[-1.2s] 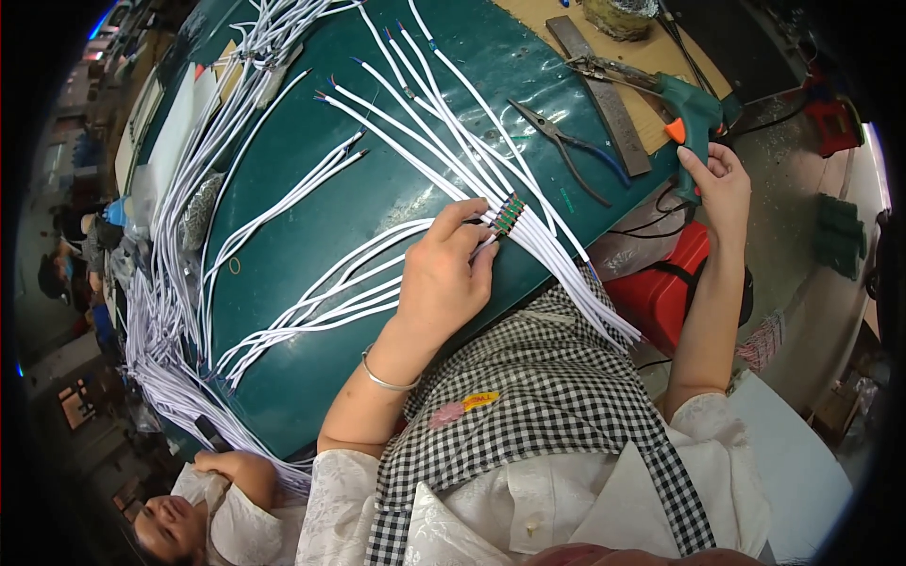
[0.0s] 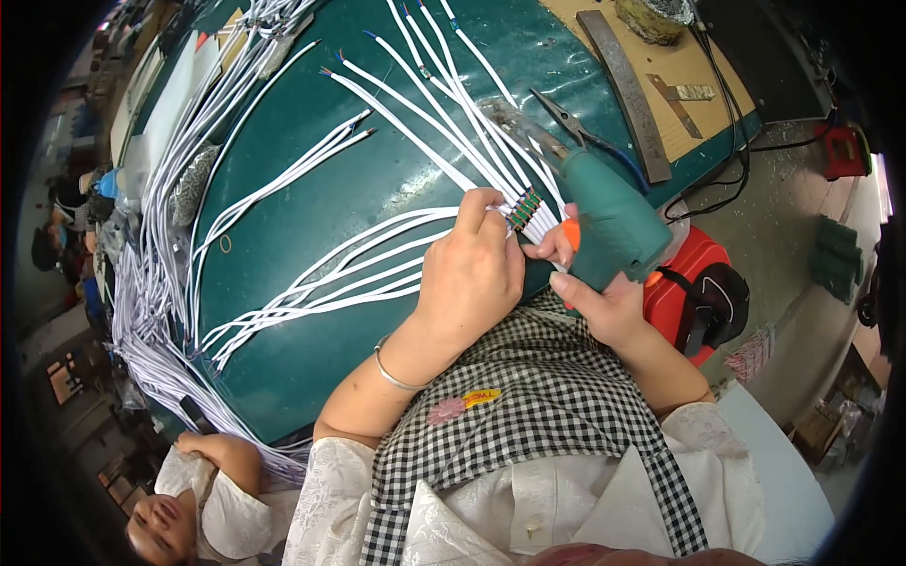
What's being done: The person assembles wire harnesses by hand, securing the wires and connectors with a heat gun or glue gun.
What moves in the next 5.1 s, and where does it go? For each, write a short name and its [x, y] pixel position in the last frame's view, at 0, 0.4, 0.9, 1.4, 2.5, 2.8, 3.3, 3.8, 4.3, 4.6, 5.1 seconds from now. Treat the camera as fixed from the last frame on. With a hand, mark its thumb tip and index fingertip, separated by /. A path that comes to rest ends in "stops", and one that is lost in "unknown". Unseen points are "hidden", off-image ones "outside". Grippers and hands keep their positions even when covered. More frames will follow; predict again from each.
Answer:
green soldering gun with orange trigger: [606, 209] [686, 277] [674, 298] [682, 296] [666, 306] [671, 305] [668, 303] [667, 297] [690, 285] [693, 279] [662, 179]
left hand: [509, 237]/[502, 237] [509, 235]/[500, 239] [509, 238]/[497, 241] [489, 256]/[516, 232] [497, 255]/[516, 231] [498, 255]/[515, 231] [501, 257]/[512, 227] [498, 257]/[514, 233] [498, 260]/[516, 233] [505, 256]/[511, 236] [508, 248]/[495, 240]
right hand: [553, 275]/[561, 239] [655, 330]/[659, 262] [639, 346]/[637, 298] [646, 344]/[644, 297] [628, 340]/[631, 315] [633, 340]/[639, 316] [632, 337]/[631, 305] [632, 343]/[637, 304] [652, 343]/[646, 283] [653, 338]/[649, 273] [603, 244]/[623, 177]

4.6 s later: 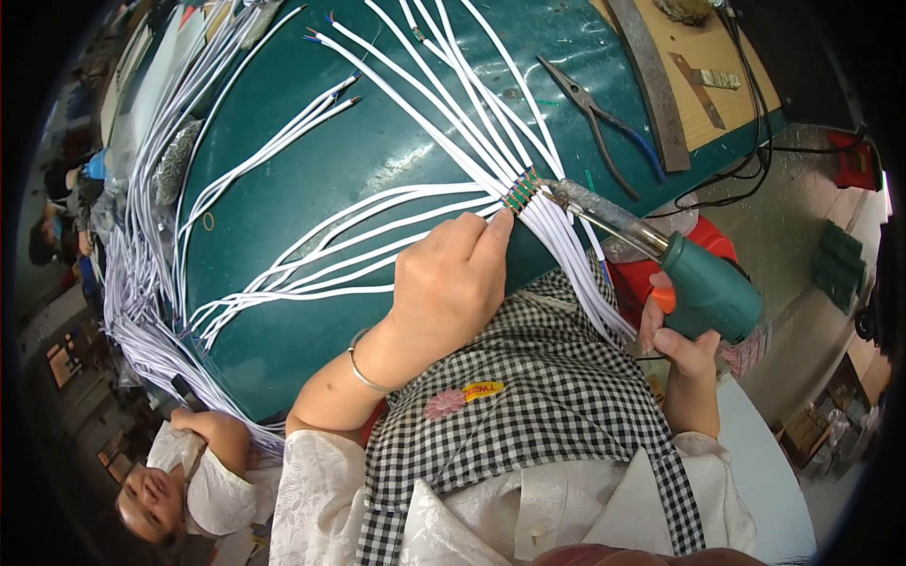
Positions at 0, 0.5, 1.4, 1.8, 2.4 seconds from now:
green soldering gun with orange trigger: [701, 280] [680, 171] [623, 124] [656, 119] [672, 125]
white cable bunch joined at green circuit boards: [521, 191] [520, 201] [540, 190] [546, 193] [552, 184]
single white cable with small circuit board: hidden hidden [454, 261] [382, 217] [382, 217]
left hand: [499, 239]/[506, 219] [503, 232]/[488, 223] [465, 267]/[457, 266] [515, 235]/[497, 219] [523, 222]/[505, 212]
right hand: [654, 339]/[655, 268] [608, 236]/[636, 164] [531, 201]/[561, 154] [548, 197]/[601, 110] [547, 188]/[617, 106]

